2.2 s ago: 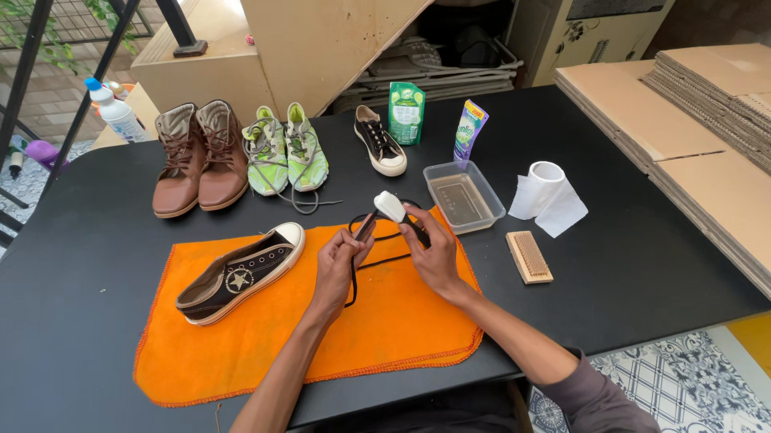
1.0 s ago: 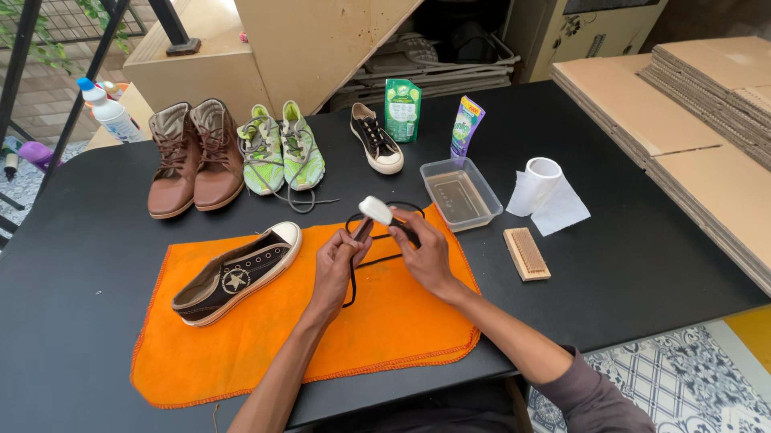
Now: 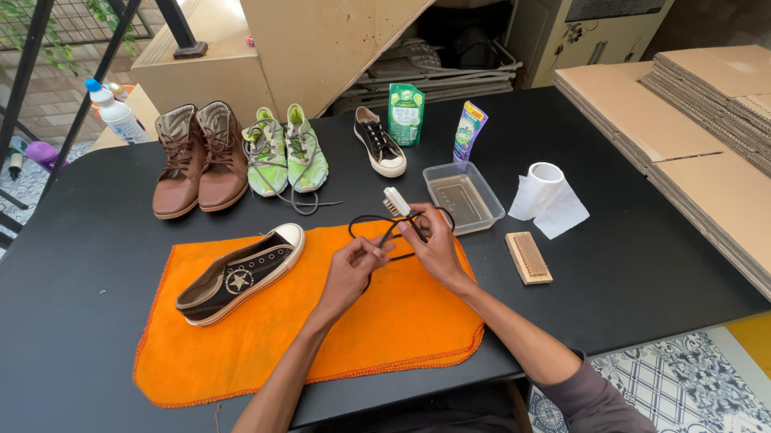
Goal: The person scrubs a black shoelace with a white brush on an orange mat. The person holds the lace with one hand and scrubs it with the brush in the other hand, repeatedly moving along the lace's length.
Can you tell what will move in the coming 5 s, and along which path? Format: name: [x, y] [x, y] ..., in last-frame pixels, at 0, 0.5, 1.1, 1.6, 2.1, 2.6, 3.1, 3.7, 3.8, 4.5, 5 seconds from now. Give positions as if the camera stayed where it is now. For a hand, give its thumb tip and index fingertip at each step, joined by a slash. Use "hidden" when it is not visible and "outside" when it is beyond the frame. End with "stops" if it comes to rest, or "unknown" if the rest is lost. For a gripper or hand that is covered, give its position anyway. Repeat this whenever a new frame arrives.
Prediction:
white-headed brush with black handle: [404, 209] [396, 215] [395, 221] [389, 225] [387, 223] [393, 215] [404, 209] [399, 212] [385, 226] [399, 211] [400, 212]
black shoelace: [384, 238] [368, 232] [365, 233] [365, 237] [367, 237] [368, 234] [363, 231] [361, 232] [356, 235] [361, 231] [359, 229]
left hand: [384, 249]/[385, 255] [371, 241]/[374, 250] [365, 243]/[366, 254] [362, 242]/[361, 252] [363, 245]/[361, 254] [363, 244]/[362, 254] [362, 244]/[362, 253] [358, 242]/[357, 252] stops
right hand: [402, 222]/[405, 212] [399, 224]/[395, 210] [401, 229]/[396, 216] [391, 231]/[390, 215] [392, 229]/[387, 218] [399, 222]/[395, 214] [411, 216]/[408, 205] [403, 222]/[400, 209] [386, 231]/[383, 216] [405, 220]/[402, 209] [406, 219]/[401, 211]

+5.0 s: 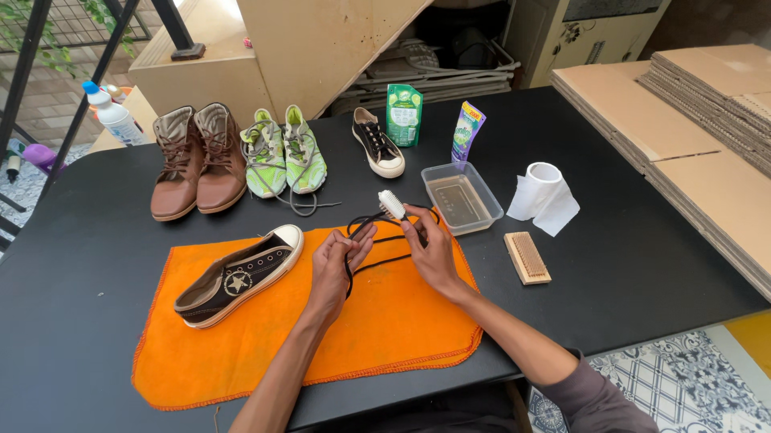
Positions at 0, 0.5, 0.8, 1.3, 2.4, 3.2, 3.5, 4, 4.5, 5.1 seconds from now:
white-headed brush with black handle: [400, 213] [392, 220] [398, 216] [399, 213] [401, 218] [412, 208] [403, 216] [397, 222] [383, 234] [395, 221]
black shoelace: [359, 230] [359, 231] [361, 230] [362, 231] [370, 240] [397, 243] [367, 230] [370, 232] [366, 244] [374, 235]
left hand: [353, 241]/[354, 249] [354, 241]/[355, 249] [356, 240]/[357, 249] [357, 240]/[356, 250] [370, 247]/[371, 254] [392, 258]/[399, 265] [364, 239]/[370, 247] [369, 244]/[375, 250] stops
right hand: [406, 220]/[401, 212] [395, 227]/[390, 211] [403, 222]/[399, 208] [405, 220]/[401, 207] [392, 234]/[400, 212] [410, 218]/[409, 226] [409, 221]/[403, 216] [400, 227]/[395, 213] [385, 239]/[380, 225] [397, 226]/[393, 215]

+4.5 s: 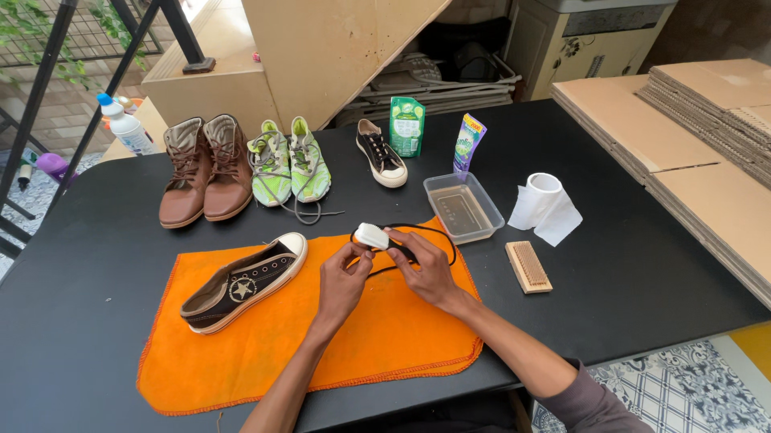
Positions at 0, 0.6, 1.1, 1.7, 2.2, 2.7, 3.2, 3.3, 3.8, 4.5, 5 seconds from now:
white-headed brush with black handle: [384, 242] [396, 229] [402, 226] [385, 244] [384, 240] [389, 238] [396, 232] [396, 234] [387, 240] [396, 230] [396, 232]
right hand: [386, 246]/[381, 233] [398, 234]/[395, 223] [409, 232]/[400, 226] [388, 249]/[383, 238] [389, 247]/[382, 239] [393, 244]/[387, 237] [401, 238]/[393, 234] [402, 237]/[392, 235] [393, 244]/[385, 236] [403, 236]/[395, 233] [402, 237]/[394, 232]

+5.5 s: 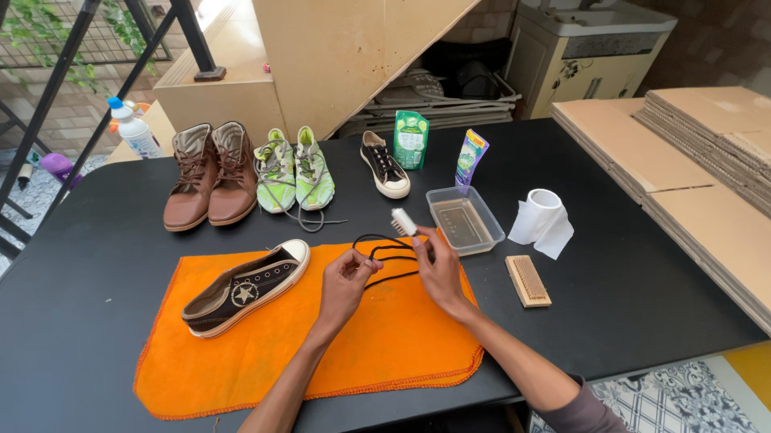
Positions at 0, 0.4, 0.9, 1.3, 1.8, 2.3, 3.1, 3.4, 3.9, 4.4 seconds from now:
white-headed brush with black handle: [411, 230] [387, 248] [388, 248] [386, 250] [391, 247] [402, 239] [398, 250] [416, 229] [409, 231] [399, 240]
black shoelace: [373, 253] [374, 257] [374, 257] [374, 259] [373, 255] [377, 252] [391, 266] [397, 262] [388, 252] [373, 250]
left hand: [372, 262]/[378, 269] [375, 264]/[380, 271] [376, 264]/[379, 271] [376, 265]/[380, 273] [375, 261]/[379, 270] [375, 262]/[380, 269] [385, 270]/[392, 278] [391, 273]/[397, 285] [377, 261]/[389, 272] [367, 255]/[378, 269]
right hand: [419, 238]/[411, 234] [390, 255]/[386, 247] [393, 254]/[387, 246] [391, 254]/[385, 247] [395, 253]/[391, 244] [409, 245]/[400, 240] [392, 261]/[396, 265] [414, 239]/[413, 251] [409, 241]/[412, 240] [407, 246]/[399, 246]

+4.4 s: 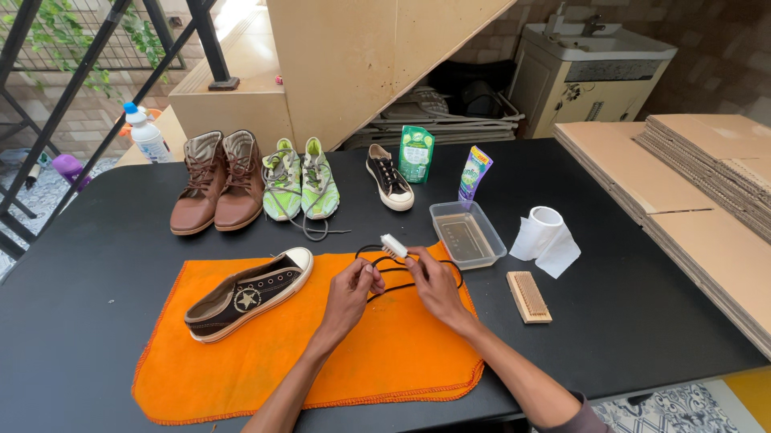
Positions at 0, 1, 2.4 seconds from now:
white-headed brush with black handle: [402, 253] [415, 243] [392, 258]
right hand: [410, 258]/[402, 258] [423, 251]/[413, 252] [396, 265]/[392, 257]

